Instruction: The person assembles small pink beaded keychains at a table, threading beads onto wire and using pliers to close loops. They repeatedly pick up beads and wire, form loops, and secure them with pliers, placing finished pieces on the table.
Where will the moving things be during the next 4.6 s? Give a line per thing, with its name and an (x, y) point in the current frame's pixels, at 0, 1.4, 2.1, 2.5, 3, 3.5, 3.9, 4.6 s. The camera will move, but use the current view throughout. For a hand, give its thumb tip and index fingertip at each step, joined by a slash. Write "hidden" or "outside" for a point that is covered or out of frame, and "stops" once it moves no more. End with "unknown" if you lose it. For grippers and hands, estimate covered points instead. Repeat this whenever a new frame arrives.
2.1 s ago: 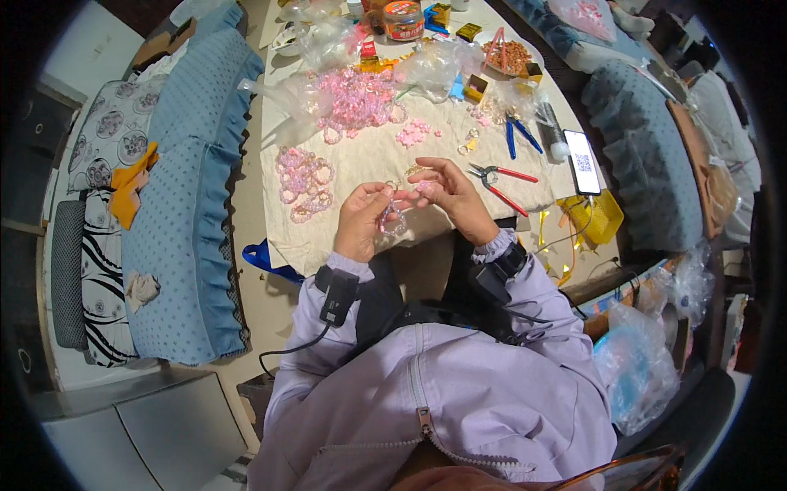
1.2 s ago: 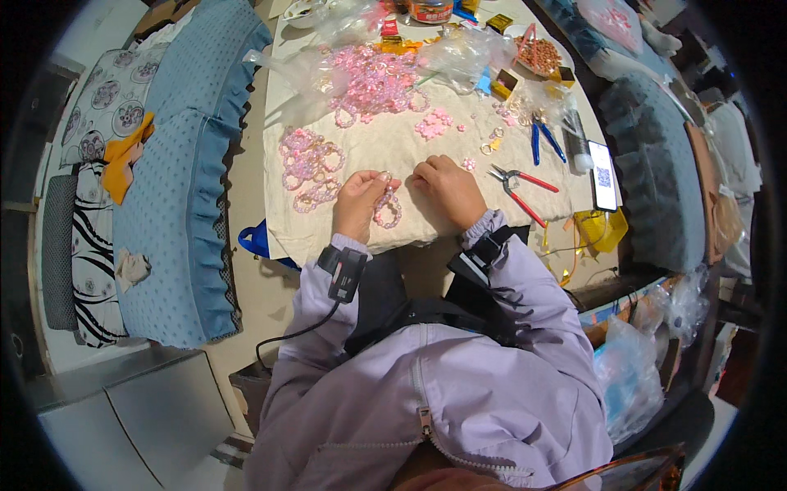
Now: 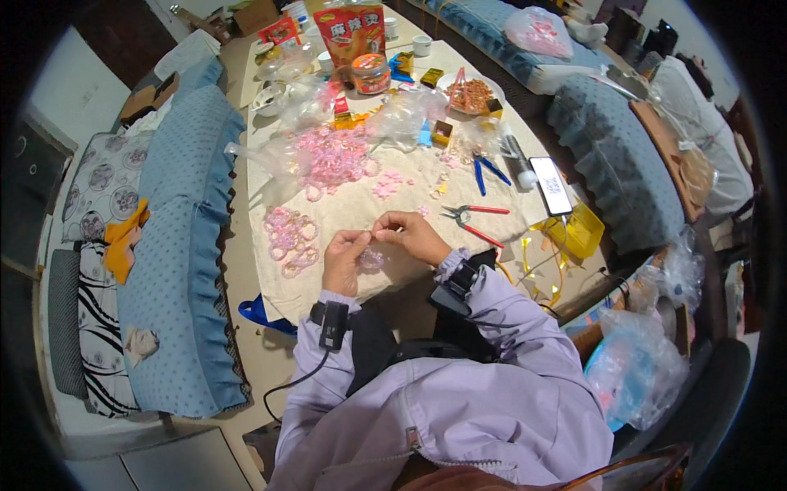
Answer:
pink beaded loop keychain: (370, 257) (375, 244) (380, 238) (383, 239) (393, 244) (389, 237) (393, 240) (401, 251)
left hand: (363, 234)/(362, 233) (363, 223)/(356, 224) (367, 220)/(358, 223) (372, 219)/(362, 221) (380, 220)/(373, 222) (379, 222)/(382, 220) (386, 224)/(384, 217) (390, 230)/(388, 223)
right hand: (378, 236)/(377, 235) (379, 230)/(382, 220) (380, 225)/(383, 221) (383, 223)/(385, 219) (392, 223)/(396, 216) (393, 223)/(391, 225) (393, 225)/(394, 228) (396, 229)/(399, 229)

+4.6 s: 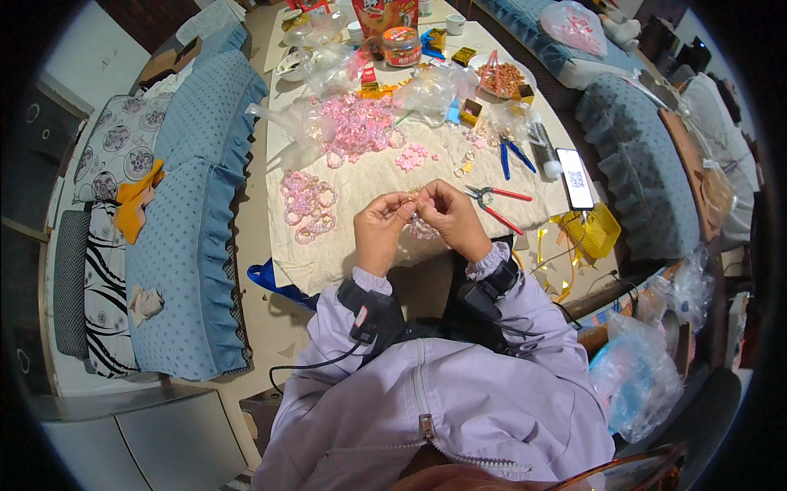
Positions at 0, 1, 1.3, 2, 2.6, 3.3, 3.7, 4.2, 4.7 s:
pink beaded loop keychain: (421, 226) (400, 222) (408, 217) (399, 228) (401, 236) (392, 221) stops
pink flower charm: hidden hidden hidden (446, 188) (446, 188) (407, 207) (403, 210) (402, 212) (398, 217)
left hand: (411, 203)/(410, 196) (404, 202)/(403, 196) (402, 201)/(399, 194) (396, 217)/(389, 213) (395, 220)/(383, 220) (386, 212)/(371, 213) (388, 213)/(373, 215) stops
right hand: (417, 203)/(420, 203) (413, 202)/(418, 201) (407, 197)/(410, 199) (407, 217)/(411, 209) (413, 211)/(417, 207) (407, 208)/(405, 205) (404, 207)/(403, 205) (401, 210)/(402, 206) (401, 218)/(405, 212)

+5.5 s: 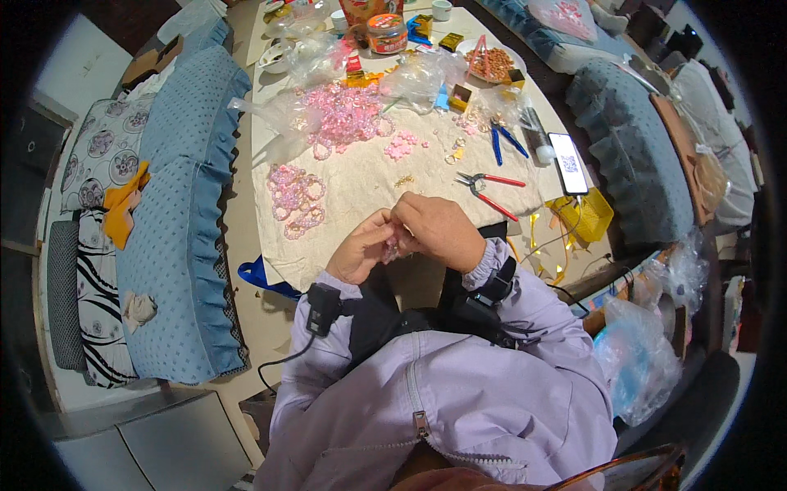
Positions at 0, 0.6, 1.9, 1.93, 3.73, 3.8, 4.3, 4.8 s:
pink beaded loop keychain: (392, 247) (388, 258) (395, 240) (394, 241) (398, 234) (399, 232) (392, 227) (394, 225)
red-handled pliers: (484, 188) (484, 188) (440, 204) (439, 204) (446, 206) (446, 206) (450, 203) (453, 205)
left hand: (390, 221)/(401, 220) (389, 230)/(402, 227) (387, 208)/(393, 218) (387, 208)/(393, 218) (392, 200)/(407, 201) (394, 197)/(410, 194) (396, 195)/(403, 194) (406, 200)/(410, 196)
right hand: (400, 237)/(403, 219) (401, 239)/(406, 222) (456, 224)/(445, 190) (456, 225)/(444, 190) (464, 223)/(455, 190) (464, 222)/(456, 187) (468, 221)/(463, 185) (469, 226)/(461, 184)

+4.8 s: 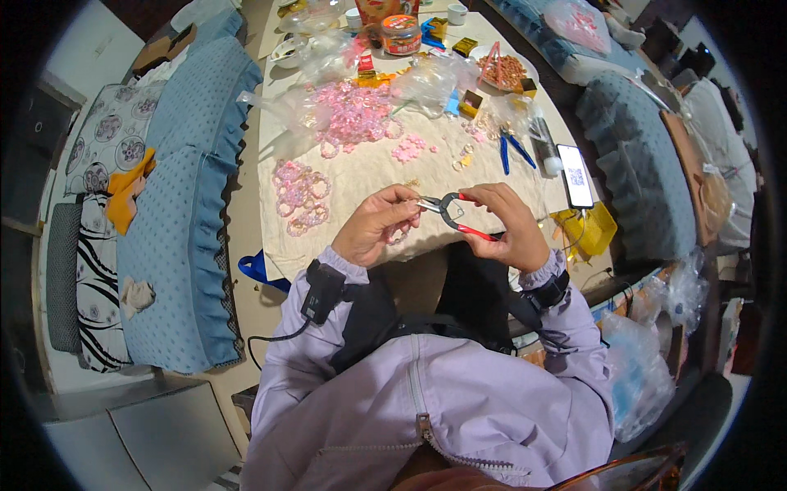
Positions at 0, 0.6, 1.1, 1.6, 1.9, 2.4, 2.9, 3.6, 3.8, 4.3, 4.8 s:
pink beaded loop keychain: (397, 228) (398, 228) (399, 228) (401, 233) (402, 212) (405, 213) (413, 200) (395, 174) (385, 187) (375, 188) (360, 153)
red-handled pliers: (457, 212) (457, 215) (455, 208) (455, 213) (453, 203) (452, 205) (450, 203) (479, 189) (489, 194) stops
left hand: (411, 205)/(415, 201) (409, 204)/(414, 200) (406, 199)/(412, 195) (406, 199)/(411, 197) (409, 191)/(406, 179) (408, 198)/(404, 192) (402, 182)/(401, 177) (377, 162)/(378, 159) (374, 160)/(376, 159) (360, 166)/(361, 166) (339, 128)/(340, 125)
right hand: (472, 234)/(467, 192) (472, 237)/(466, 201) (467, 231)/(463, 197) (460, 232)/(460, 202) (454, 217)/(451, 201) (456, 216)/(451, 200) (455, 217)/(453, 193) (470, 199)/(478, 176) (437, 184)/(435, 161) (430, 178)/(425, 172) (439, 192)/(438, 185)

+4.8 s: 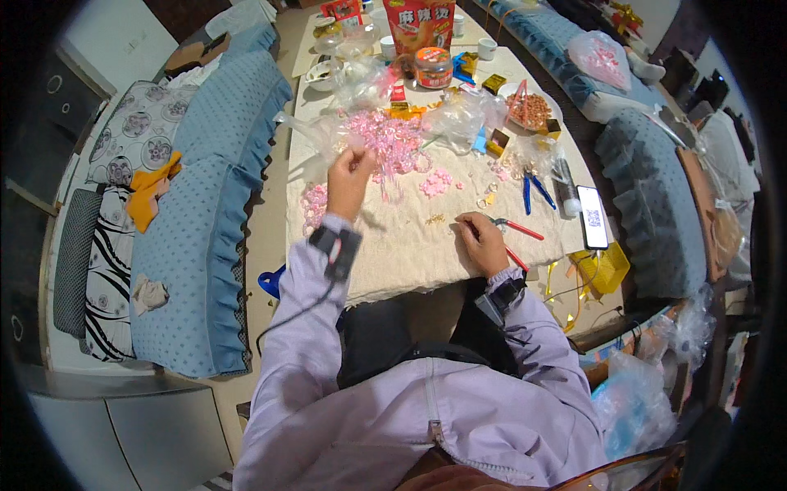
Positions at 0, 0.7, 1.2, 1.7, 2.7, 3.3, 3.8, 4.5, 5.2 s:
pink beaded loop keychain: hidden hidden hidden hidden hidden hidden (323, 236) (322, 227) (416, 245)
left hand: (370, 158)/(371, 155) (377, 193)/(379, 187) (383, 160)/(385, 156) (339, 231)/(342, 224) (419, 230)/(426, 218) (410, 226)/(415, 215) (322, 242)/(320, 230) (315, 219)/(318, 216) (402, 236)/(402, 229)
right hand: (461, 227)/(461, 221) (461, 230)/(460, 224) (461, 228)/(460, 225) (454, 233)/(449, 222) (464, 234)/(452, 219) (452, 238)/(453, 232) (460, 227)/(462, 223) (457, 228)/(460, 225) (416, 238)/(409, 234)

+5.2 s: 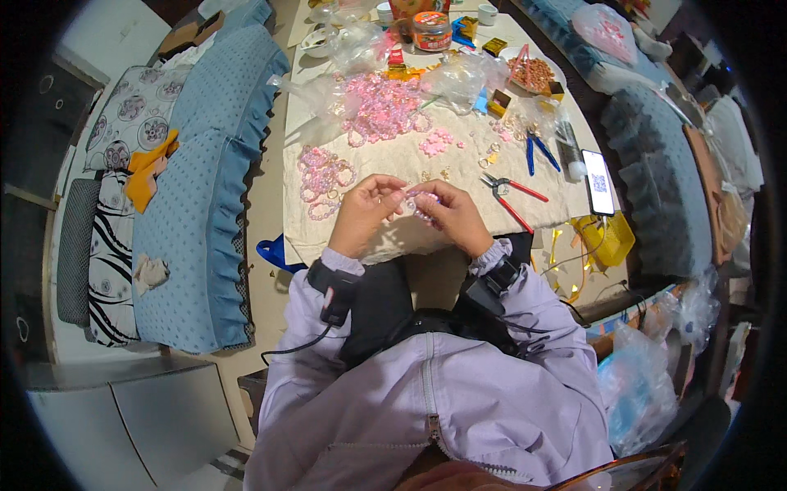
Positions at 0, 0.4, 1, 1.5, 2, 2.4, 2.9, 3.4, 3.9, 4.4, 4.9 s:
pink beaded loop keychain: (416, 204) (410, 204) (408, 182) (408, 197) (399, 193) (415, 186) (413, 186) (402, 179) (395, 172) (406, 169) (411, 167)
left hand: (401, 195)/(401, 188) (395, 188)/(395, 173) (407, 192)/(404, 156) (408, 189)/(422, 178) (414, 185)/(404, 184) (411, 185)/(408, 176) (407, 171)/(403, 169) (393, 164)/(390, 166) (400, 166)/(390, 164) (400, 161)/(394, 154) (403, 158)/(395, 143)
right hand: (416, 197)/(409, 193) (423, 193)/(417, 190) (413, 175)/(412, 169) (414, 170)/(412, 167) (414, 170)/(418, 160) (414, 169)/(418, 160) (439, 158)/(438, 153) (452, 191)/(454, 187) (399, 170)/(401, 153) (406, 148)/(413, 143) (411, 147)/(418, 141)

